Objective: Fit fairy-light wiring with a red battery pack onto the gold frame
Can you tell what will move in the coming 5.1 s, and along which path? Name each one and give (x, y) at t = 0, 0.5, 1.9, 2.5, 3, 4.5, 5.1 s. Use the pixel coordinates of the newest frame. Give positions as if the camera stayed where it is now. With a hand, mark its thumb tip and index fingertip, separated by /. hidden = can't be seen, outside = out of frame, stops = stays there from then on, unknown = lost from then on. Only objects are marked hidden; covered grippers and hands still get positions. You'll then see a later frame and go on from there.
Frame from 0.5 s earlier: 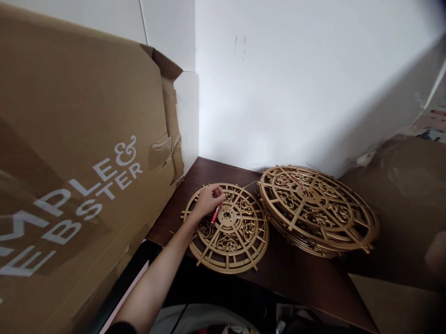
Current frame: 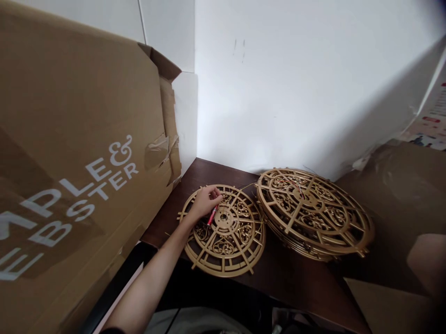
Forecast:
red battery: (212, 216) (211, 215) (211, 214) (211, 214) (212, 213) (224, 208) (218, 200)
thin fairy-light wire: (236, 191) (229, 194) (235, 195) (236, 199) stops
left hand: (221, 197)/(220, 200) (223, 196)/(220, 198) (226, 196)/(221, 197) (227, 196)/(222, 198) (227, 197)/(222, 197) (225, 218)/(231, 208) (226, 209)/(228, 189)

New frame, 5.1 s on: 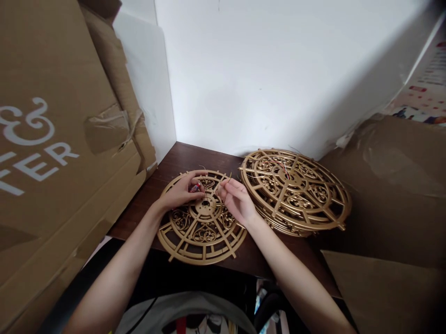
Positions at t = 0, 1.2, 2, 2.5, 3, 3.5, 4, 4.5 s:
red battery: (198, 187) (192, 182) (192, 184) (184, 181) (178, 184) (183, 186) (190, 198) (191, 198)
thin fairy-light wire: (218, 186) (212, 189) (211, 190) (209, 186) (205, 194) (208, 190) stops
left hand: (206, 196)/(209, 174) (204, 186)/(203, 173) (205, 189)/(206, 176) (200, 181)/(197, 173) (183, 176)/(182, 158) (192, 171)/(191, 166) (205, 186)/(204, 183) (207, 188)/(204, 185)
right hand: (224, 185)/(220, 186) (213, 188)/(211, 191) (211, 191)/(209, 191) (216, 186)/(212, 187) (215, 193)/(209, 195) (212, 190)/(208, 190) (217, 184)/(212, 188) (211, 190)/(208, 195)

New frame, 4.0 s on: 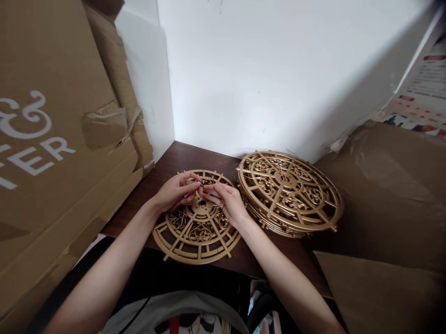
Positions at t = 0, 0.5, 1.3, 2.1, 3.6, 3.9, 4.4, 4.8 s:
red battery: (187, 197) (188, 197) (190, 198) (190, 198) (175, 190) (174, 187) (175, 187) (184, 192)
thin fairy-light wire: (204, 190) (207, 188) (205, 189) (204, 189) (206, 188) (207, 187) (199, 196) (188, 205)
left hand: (202, 185)/(201, 183) (204, 188)/(201, 184) (204, 189)/(202, 183) (204, 188)/(202, 183) (188, 170)/(186, 171) (186, 169)/(182, 172) (183, 169)/(178, 173) (189, 173)/(182, 177)
right hand: (214, 184)/(209, 188) (208, 189)/(204, 195) (207, 189)/(203, 196) (206, 191)/(201, 198) (213, 187)/(209, 188) (215, 188)/(210, 186) (204, 199)/(195, 201) (188, 209)/(186, 213)

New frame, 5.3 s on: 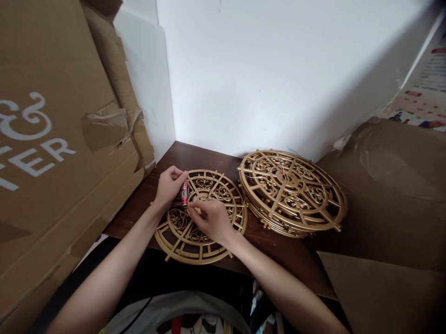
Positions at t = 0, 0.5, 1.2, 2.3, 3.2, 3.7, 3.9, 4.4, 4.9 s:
thin fairy-light wire: (189, 206) (188, 207) (187, 207) (191, 204) (200, 199) (199, 197) (196, 199) (192, 204) (190, 210)
right hand: (189, 209)/(185, 211) (187, 210)/(188, 214) (187, 210)/(187, 213) (193, 205)/(193, 208) (204, 198)/(200, 199) (201, 197)/(198, 197) (198, 200)/(196, 200) (193, 205)/(194, 208) (190, 211)/(195, 213)

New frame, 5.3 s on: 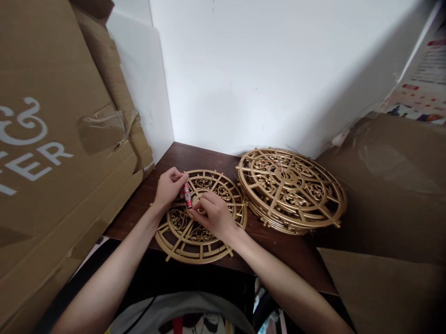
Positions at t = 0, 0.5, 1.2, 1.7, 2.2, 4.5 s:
right hand: (191, 209)/(196, 215) (189, 208)/(196, 211) (190, 209)/(193, 208) (191, 210)/(192, 212) (189, 210)/(193, 214) (129, 246)/(119, 236)

